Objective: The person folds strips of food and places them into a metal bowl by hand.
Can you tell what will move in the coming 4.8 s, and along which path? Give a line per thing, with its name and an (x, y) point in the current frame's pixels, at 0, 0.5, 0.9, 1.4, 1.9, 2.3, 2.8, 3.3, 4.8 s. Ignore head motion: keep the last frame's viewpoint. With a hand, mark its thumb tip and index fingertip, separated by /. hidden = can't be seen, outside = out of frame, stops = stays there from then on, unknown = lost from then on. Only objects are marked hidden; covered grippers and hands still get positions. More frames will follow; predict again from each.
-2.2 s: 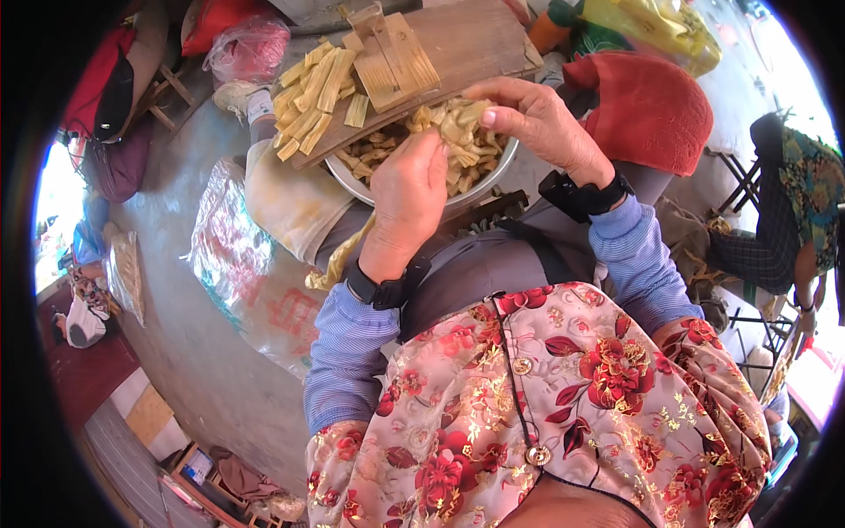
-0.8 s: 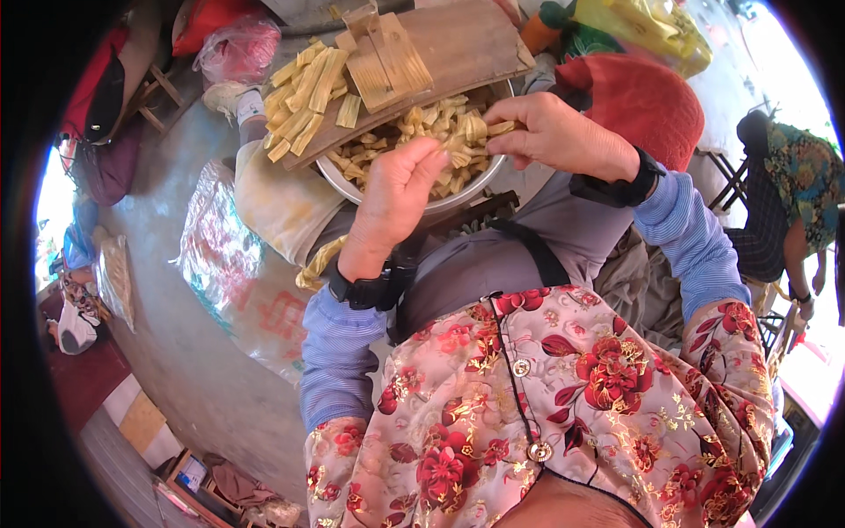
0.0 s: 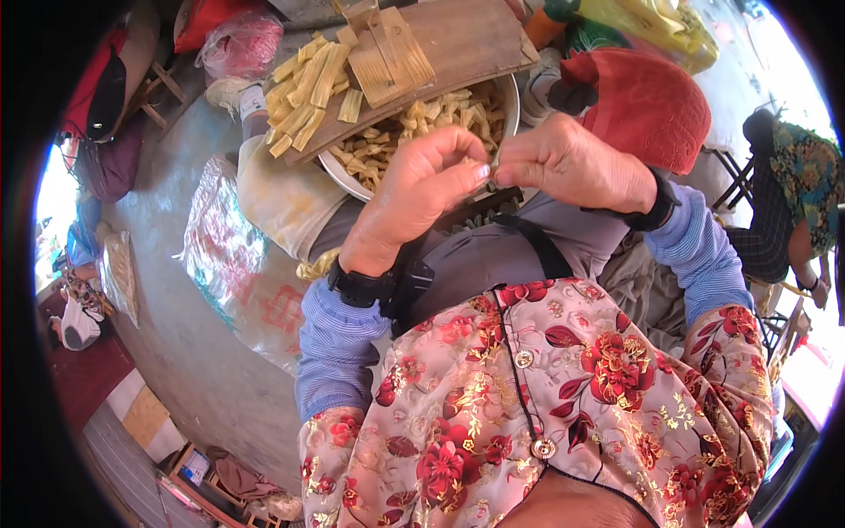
long yellow tofu skin strip: (491, 169) (445, 136) (400, 81) (391, 76) (415, 207) (446, 156) (455, 123) (434, 125) (392, 144)
left hand: (481, 166)/(483, 163) (423, 155)/(419, 172) (378, 86)/(378, 86) (374, 73)/(369, 71) (424, 119)/(430, 135) (427, 91)/(441, 96) (466, 145)/(471, 149) (437, 180)/(438, 163) (423, 151)/(424, 177)
right hand: (501, 177)/(505, 171) (479, 112)/(460, 102) (426, 64)/(423, 66) (427, 53)/(429, 51) (418, 119)/(411, 108) (441, 144)/(426, 160) (468, 123)/(464, 116) (443, 133)/(455, 133) (480, 153)/(495, 146)

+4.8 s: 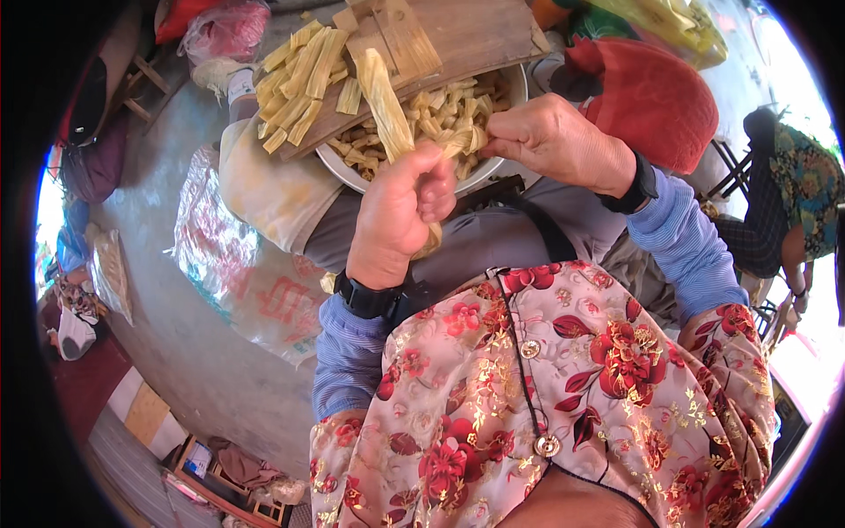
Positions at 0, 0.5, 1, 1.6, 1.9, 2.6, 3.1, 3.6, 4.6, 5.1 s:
long yellow tofu skin strip: (400, 139) (413, 127) (458, 136) (477, 99) (475, 111) (464, 95) (467, 102) (477, 124) (399, 70) (367, 100)
left hand: (433, 148)/(434, 175) (422, 160)/(413, 171) (419, 89)/(437, 88) (470, 124)/(467, 117) (461, 126)/(461, 94) (454, 97)/(469, 98) (457, 128)/(450, 123) (453, 147)/(439, 155) (374, 72)/(370, 73) (351, 112)/(344, 109)
right hand: (492, 151)/(507, 142) (427, 95)/(406, 59) (445, 128)/(428, 153) (475, 96)/(477, 101) (463, 106)/(444, 131) (476, 95)/(473, 86) (490, 109)/(484, 96) (515, 129)/(518, 114) (431, 56)/(427, 49) (479, 91)/(463, 74)

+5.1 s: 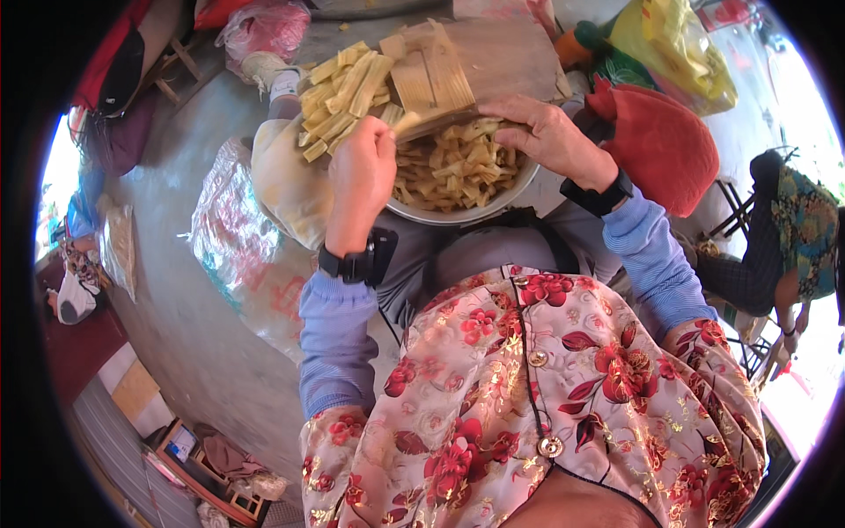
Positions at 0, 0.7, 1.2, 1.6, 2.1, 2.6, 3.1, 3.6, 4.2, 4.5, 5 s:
long yellow tofu skin strip: (401, 125) (504, 175) (480, 149) (463, 159) (469, 168) (475, 144) (480, 159) (484, 159) (503, 186) (513, 191) (421, 256)
left hand: (386, 135)/(380, 130) (473, 124)/(487, 128) (491, 171)/(497, 177) (447, 177)/(447, 165) (472, 176)/(476, 139) (461, 154)/(472, 151) (473, 174)/(462, 181) (470, 172)/(452, 182) (516, 193)/(505, 175) (505, 192)/(504, 185) (476, 527)/(504, 502)
right hand: (503, 129)/(490, 112) (488, 168)/(475, 182) (490, 143)/(490, 140) (461, 158)/(471, 173) (465, 165)/(452, 169) (483, 147)/(477, 142) (498, 159)/(495, 144) (505, 151)/(505, 130) (516, 192)/(526, 212) (527, 191)/(531, 216) (540, 172)/(527, 190)

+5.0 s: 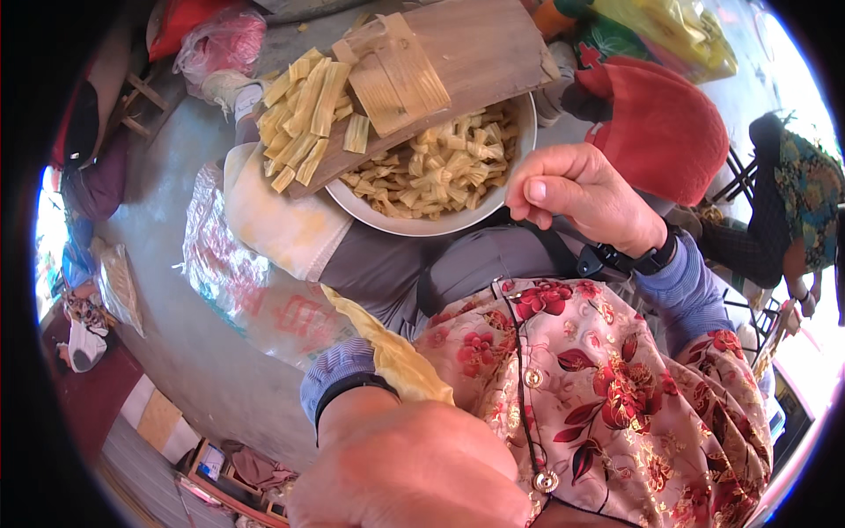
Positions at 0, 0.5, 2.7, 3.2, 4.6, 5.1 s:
long yellow tofu skin strip: (393, 354) (488, 201) (444, 215) (482, 169) (494, 170) (493, 170)
left hand: outside (453, 227)/(445, 218) (448, 151)/(466, 163) (437, 135)/(463, 145) (478, 182)/(494, 152) (496, 196)/(498, 140)
right hand: (531, 184)/(517, 205) (558, 137)/(524, 126) (443, 142)/(428, 130) (469, 173)/(458, 188) (487, 163)/(473, 181) (491, 184)/(485, 179)

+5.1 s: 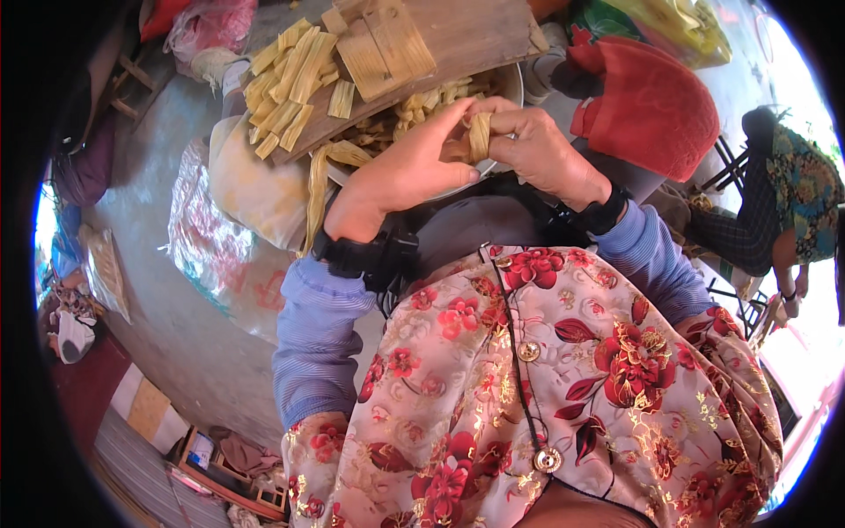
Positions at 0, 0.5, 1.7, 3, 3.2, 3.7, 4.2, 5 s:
long yellow tofu skin strip: (478, 136) (473, 105) (464, 136) (462, 138) (439, 113) (386, 60) (353, 72) (346, 186)
left hand: (481, 162)/(484, 108) (468, 108)/(485, 102) (445, 144)/(437, 144) (445, 153)/(436, 157) (420, 129)/(420, 131) (355, 71)/(356, 71) (355, 87)/(357, 79) (442, 161)/(437, 145)
right hand: (476, 150)/(470, 146) (490, 108)/(481, 102) (498, 136)/(509, 126) (493, 144)/(482, 126) (467, 117)/(450, 99) (425, 54)/(419, 39) (460, 90)/(442, 71) (453, 159)/(438, 117)

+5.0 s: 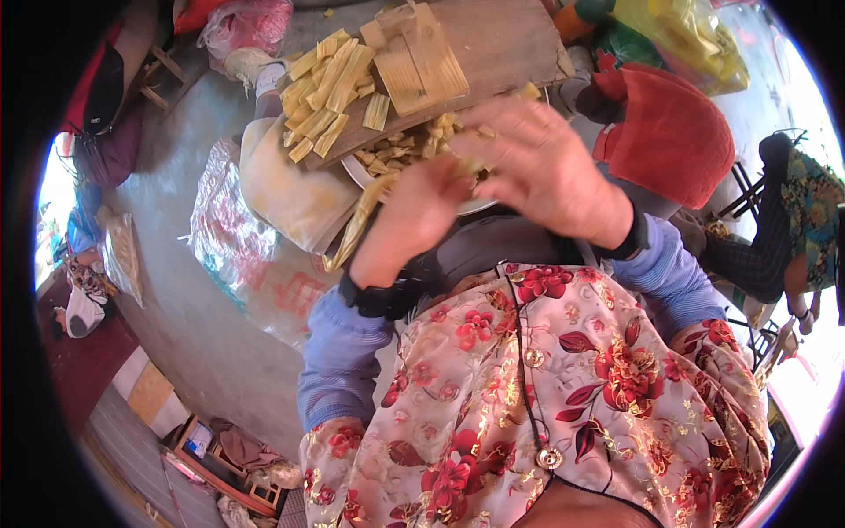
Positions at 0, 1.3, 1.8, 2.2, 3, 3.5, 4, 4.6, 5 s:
long yellow tofu skin strip: (376, 195) (486, 146) (488, 127) (487, 121) (477, 136) (491, 153) (425, 84) (424, 105) (489, 190)
left hand: (470, 178)/(466, 163) (467, 159)/(474, 131) (495, 141)/(480, 122) (473, 133)/(491, 146) (462, 159)/(446, 164) (476, 165)/(463, 168) (405, 92)/(408, 86) (412, 108)/(411, 109) (494, 157)/(512, 165)
right hand: (482, 177)/(470, 137) (478, 149)/(473, 165) (479, 152)/(468, 147) (495, 111)/(490, 104) (512, 144)/(502, 106) (509, 163)/(503, 157) (457, 70)/(458, 70) (471, 101)/(464, 78) (474, 120)/(476, 113)

